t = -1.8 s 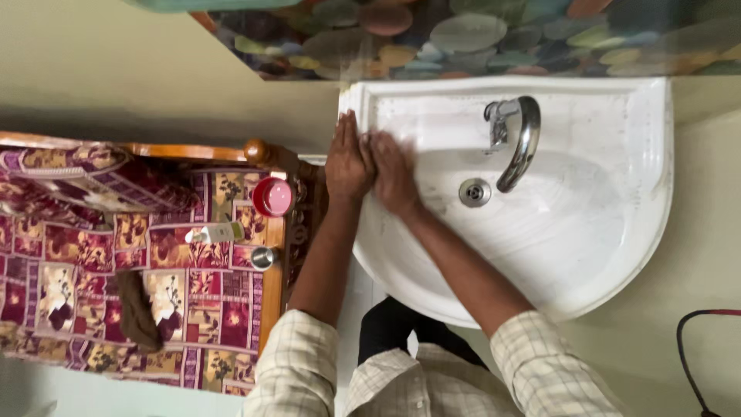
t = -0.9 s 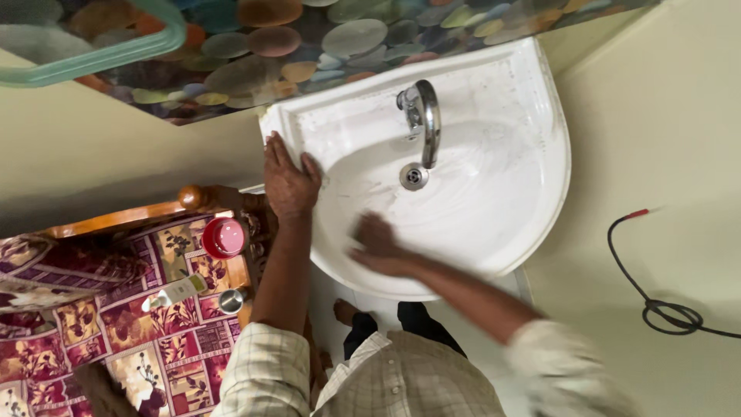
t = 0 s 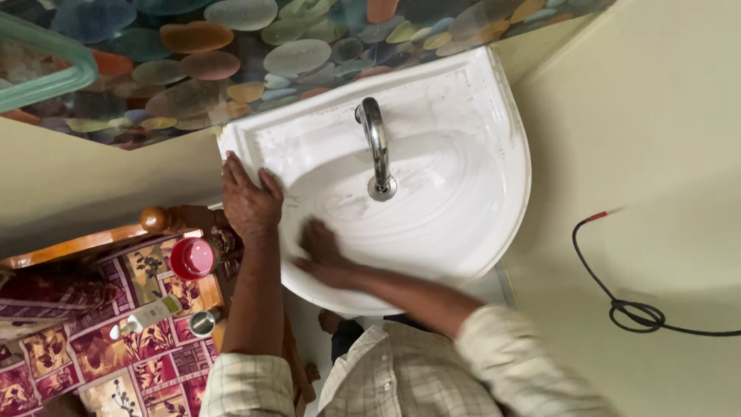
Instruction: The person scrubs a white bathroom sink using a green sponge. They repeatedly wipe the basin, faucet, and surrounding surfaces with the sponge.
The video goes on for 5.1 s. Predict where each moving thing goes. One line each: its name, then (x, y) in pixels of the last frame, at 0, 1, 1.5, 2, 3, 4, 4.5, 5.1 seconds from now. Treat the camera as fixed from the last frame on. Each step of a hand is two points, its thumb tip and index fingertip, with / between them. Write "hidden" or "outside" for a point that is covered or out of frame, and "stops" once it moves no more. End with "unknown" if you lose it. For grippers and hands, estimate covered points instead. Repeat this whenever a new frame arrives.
green sponge: (310, 235) hidden hidden (439, 106) (472, 111) (458, 103) (420, 145) (302, 212)
right hand: (293, 261)/(306, 223) (420, 216)/(418, 210) (431, 91)/(443, 103) (413, 122)/(448, 83) (449, 126)/(491, 88) (444, 107)/(479, 79) (416, 162)/(415, 130) (285, 228)/(310, 192)

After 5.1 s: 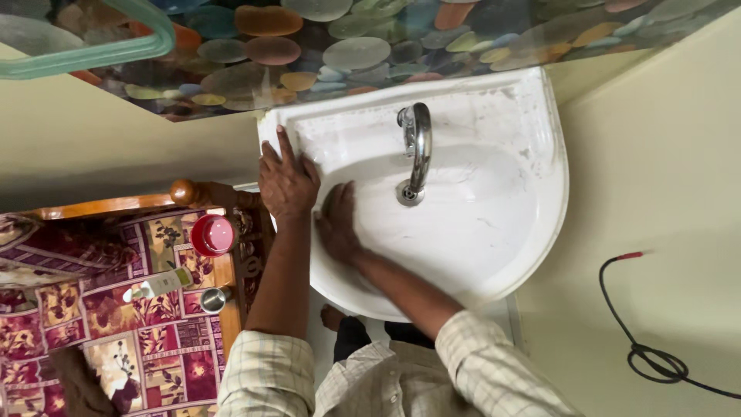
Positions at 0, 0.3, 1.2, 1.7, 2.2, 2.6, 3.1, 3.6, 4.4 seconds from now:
green sponge: (335, 199) (357, 179) (429, 117) (455, 119) (458, 115) (475, 137) (541, 94) (450, 98) (352, 223)
left hand: (302, 157)/(275, 125) (297, 163)/(274, 130) (298, 164)/(273, 132) (298, 164)/(273, 133) (361, 170)/(374, 125) (364, 172)/(386, 119) (366, 172)/(382, 117) (367, 177)/(379, 120) (340, 194)/(333, 166)
right hand: (316, 212)/(344, 181) (475, 244)/(469, 206) (435, 126)/(431, 98) (438, 154)/(463, 116) (455, 154)/(466, 105) (451, 163)/(472, 125) (515, 90)/(541, 100) (431, 117)/(461, 88) (341, 256)/(346, 211)

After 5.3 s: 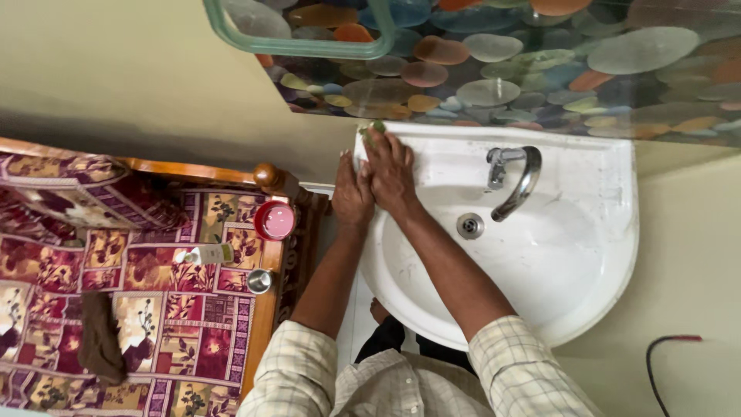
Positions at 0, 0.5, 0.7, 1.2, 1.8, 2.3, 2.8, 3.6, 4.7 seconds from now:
green sponge: (376, 131) (475, 134) (511, 129) (407, 164) (573, 153) (528, 203) (429, 221) (489, 243) (453, 267)
left hand: (367, 167)/(347, 149) (395, 174)/(377, 144) (390, 176)/(375, 144) (381, 168)/(373, 144) (384, 169)/(377, 145) (380, 171)/(369, 147) (373, 171)/(364, 149) (377, 167)/(366, 143) (380, 161)/(369, 137)
right hand: (362, 162)/(365, 134) (453, 116)/(484, 133) (492, 115)/(517, 123) (406, 188)/(404, 162) (560, 164)/(583, 147) (526, 217)/(527, 196) (427, 248)/(430, 216) (461, 278)/(480, 239) (450, 302)/(443, 276)

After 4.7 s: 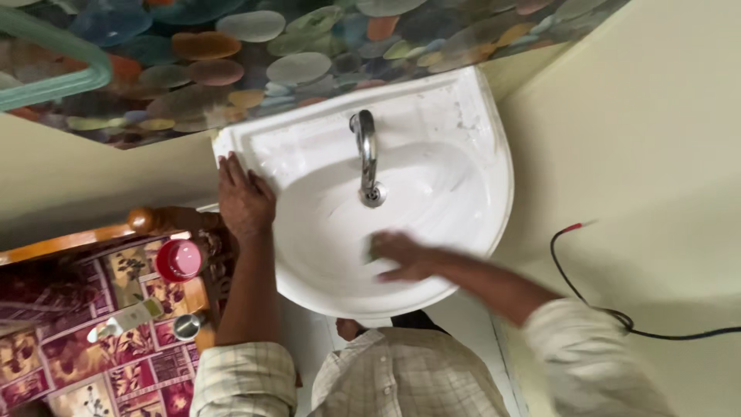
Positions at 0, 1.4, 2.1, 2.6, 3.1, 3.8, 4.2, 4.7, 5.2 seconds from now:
green sponge: (376, 246) hidden (413, 138) (444, 126) (477, 114) hidden hidden (403, 146) hidden
right hand: (382, 281)/(371, 257) (425, 83)/(434, 94) (403, 170)/(421, 124) (416, 150)/(451, 106) (441, 138)/(487, 105) (406, 166)/(425, 122) (468, 89)/(487, 87) (381, 174)/(403, 136) (306, 227)/(327, 192)

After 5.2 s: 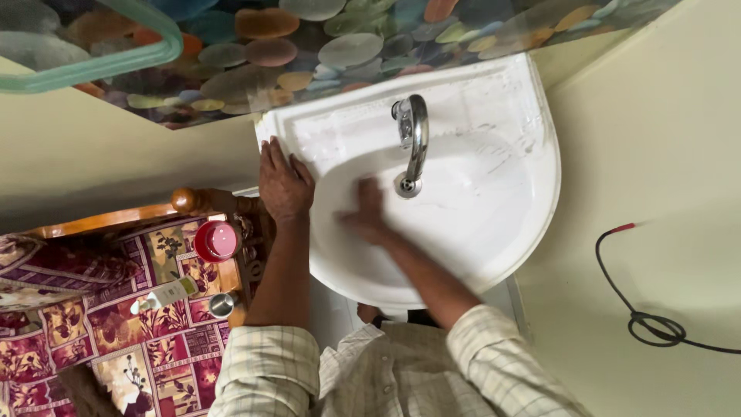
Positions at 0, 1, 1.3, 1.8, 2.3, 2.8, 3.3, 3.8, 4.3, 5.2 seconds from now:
green sponge: hidden hidden hidden (504, 95) (538, 113) (485, 118) (435, 122) (422, 121) (399, 95) (486, 133)
right hand: (338, 212)/(360, 178) (466, 153)/(493, 105) (458, 85)/(518, 54) (474, 124)/(513, 83) (513, 130)/(541, 109) (497, 81)/(534, 55) (440, 141)/(434, 112) (424, 131)/(419, 121) (409, 107)/(403, 97) (466, 147)/(493, 128)

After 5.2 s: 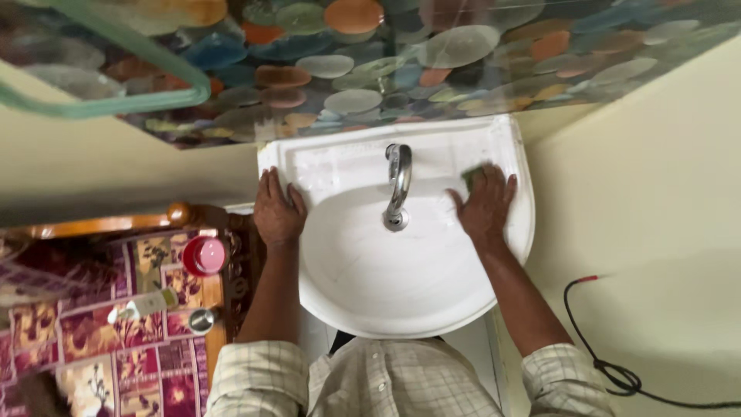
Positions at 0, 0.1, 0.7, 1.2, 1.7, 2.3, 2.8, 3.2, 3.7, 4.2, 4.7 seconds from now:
green sponge: (474, 178) (480, 171) (512, 131) (501, 134) (509, 130) (482, 145) (458, 159) (339, 220) (333, 225) (441, 222) (312, 169)
left hand: (289, 187)/(272, 169) (290, 186)/(272, 168) (290, 184)/(271, 165) (290, 185)/(270, 167) (288, 186)/(268, 168) (289, 186)/(270, 169) (281, 190)/(261, 172) (281, 193)/(262, 171) (285, 188)/(261, 167) (283, 192)/(257, 168) (273, 194)/(262, 168)
right hand: (454, 190)/(480, 175) (486, 181)/(501, 174) (525, 118)/(526, 120) (496, 152)/(514, 122) (486, 143)/(518, 126) (424, 157)/(468, 130) (419, 191)/(469, 147) (319, 254)/(324, 216) (318, 246)/(333, 215) (410, 258)/(432, 217) (303, 191)/(306, 165)

